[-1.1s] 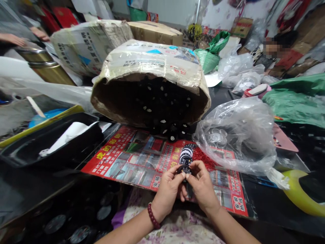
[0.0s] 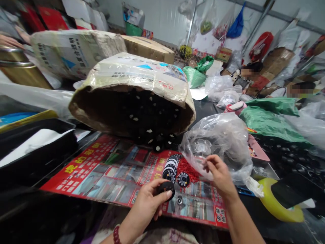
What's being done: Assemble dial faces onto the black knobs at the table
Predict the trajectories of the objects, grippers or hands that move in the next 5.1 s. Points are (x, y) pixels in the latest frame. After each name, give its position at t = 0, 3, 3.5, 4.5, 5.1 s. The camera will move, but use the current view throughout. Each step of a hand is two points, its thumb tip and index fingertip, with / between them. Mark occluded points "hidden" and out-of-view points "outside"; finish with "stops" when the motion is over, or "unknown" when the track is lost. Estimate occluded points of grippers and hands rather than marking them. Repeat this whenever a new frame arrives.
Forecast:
black round knob: hidden (148, 155) (159, 183) (168, 196) (170, 194)
black dial face with white markings: (183, 179) (180, 206) (180, 194) (172, 198) (172, 193)
left hand: (173, 190)/(170, 185) (150, 158)/(148, 154) (156, 176)/(154, 176) (171, 196)/(171, 187) (174, 197)/(172, 189)
right hand: (206, 164)/(203, 165) (185, 202)/(183, 193) (181, 191)/(182, 184) (176, 191)/(172, 194) (177, 189)/(174, 187)

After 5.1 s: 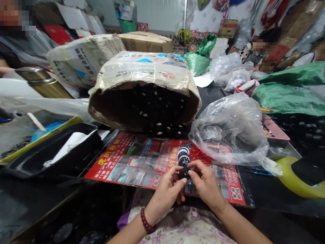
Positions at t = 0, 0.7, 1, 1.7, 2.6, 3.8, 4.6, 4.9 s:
black round knob: (184, 174) (188, 181) (179, 174) (181, 164) (183, 169) (186, 168) (182, 175) (185, 168)
black dial face with white markings: (185, 174) (189, 181) (179, 174) (180, 164) (183, 168) hidden (183, 174) (186, 167)
left hand: (188, 177)/(185, 171) (186, 180)/(185, 174) (179, 170)/(179, 167) (178, 163)/(183, 168) (186, 171)/(184, 163) (187, 169)/(187, 164) (188, 170)/(185, 168) (189, 168)/(188, 161)
right hand: (190, 170)/(187, 169) (203, 173)/(200, 172) (211, 162)/(208, 165) (186, 176)/(187, 178) (188, 171)/(186, 175) (189, 172)/(183, 175) (214, 139)/(213, 139) (193, 159)/(189, 159)

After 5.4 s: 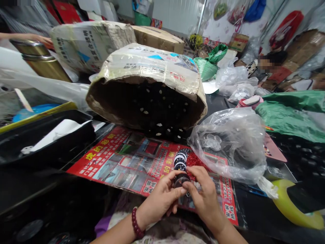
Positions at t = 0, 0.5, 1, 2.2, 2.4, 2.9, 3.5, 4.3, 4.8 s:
black round knob: (182, 183) (177, 188) hidden hidden hidden hidden hidden hidden hidden
black round knob: hidden hidden hidden (164, 159) (172, 164) (176, 176) (179, 181) (165, 173) (168, 174)
black dial face with white markings: hidden hidden hidden (178, 179) (178, 176) (179, 178) (181, 181) (166, 173) (166, 174)
left hand: (187, 186)/(187, 175) (175, 199)/(180, 193) (140, 155)/(140, 150) (164, 156)/(158, 158) (171, 163)/(166, 164) (179, 180)/(176, 173) (180, 183)/(177, 178) (166, 171)/(167, 172) (167, 171)/(171, 176)
right hand: (187, 182)/(183, 171) (182, 192)/(178, 181) (182, 176)/(181, 172) (182, 174)/(180, 178) (182, 171)/(182, 176) (182, 174)/(182, 181) (182, 174)/(182, 175) (184, 182)/(183, 185) (176, 188)/(175, 191)

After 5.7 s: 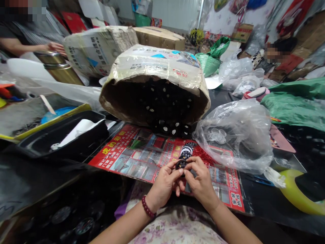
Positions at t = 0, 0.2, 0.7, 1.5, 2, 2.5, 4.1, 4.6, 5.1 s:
black round knob: (181, 166) (182, 166) (180, 167) (183, 163) (184, 168) hidden (183, 172) hidden hidden
black dial face with white markings: (182, 165) (183, 165) (181, 166) (183, 163) (184, 168) hidden (183, 172) hidden hidden
right hand: (187, 169)/(184, 173) (187, 169)/(187, 166) (183, 170)/(189, 163) (188, 169)/(183, 172) (216, 136)/(218, 127) (221, 154)/(217, 141) (185, 169)/(181, 167) unknown

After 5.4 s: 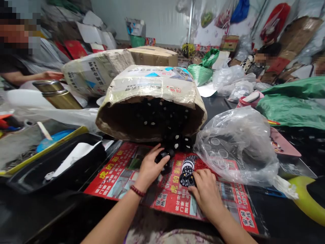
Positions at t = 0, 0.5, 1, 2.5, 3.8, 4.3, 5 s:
black round knob: hidden hidden hidden (178, 178) (192, 189) (193, 192) (191, 197)
black dial face with white markings: hidden (189, 180) (194, 197) (188, 203) (195, 191) (195, 192) (192, 196)
bunch of black knobs: (166, 159) (171, 154) stops
left hand: (168, 156)/(165, 149) (158, 155)/(152, 143) (161, 132)/(158, 131) (176, 179)/(173, 177) (191, 190)/(189, 182) (194, 196)/(191, 188) (195, 200)/(191, 191)
right hand: (192, 183)/(191, 176) (198, 185)/(189, 179) (200, 199)/(195, 194) (192, 199)/(195, 199) (199, 187)/(200, 194) (200, 191)/(198, 192) (197, 197)/(196, 200)

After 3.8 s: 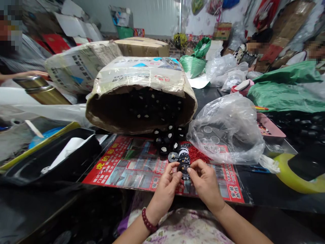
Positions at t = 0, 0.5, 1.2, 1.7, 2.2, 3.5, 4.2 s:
black round knob: (183, 169) (183, 172) (182, 176) (181, 175) (176, 170) (180, 171) (181, 171)
black dial face with white markings: (185, 171) (185, 172) (183, 175) (180, 172) (176, 168) (180, 170) (181, 171)
left hand: (182, 171)/(180, 164) (184, 175)/(182, 169) (186, 178)/(182, 172) (184, 181)/(183, 174) (182, 171)/(178, 164) (182, 175)/(180, 163) (183, 173)/(182, 166)
right hand: (189, 167)/(190, 173) (189, 170)/(188, 172) (188, 176)/(186, 178) (184, 173)/(182, 177) (206, 170)/(203, 173) (186, 174)/(183, 177) (184, 174)/(188, 163)

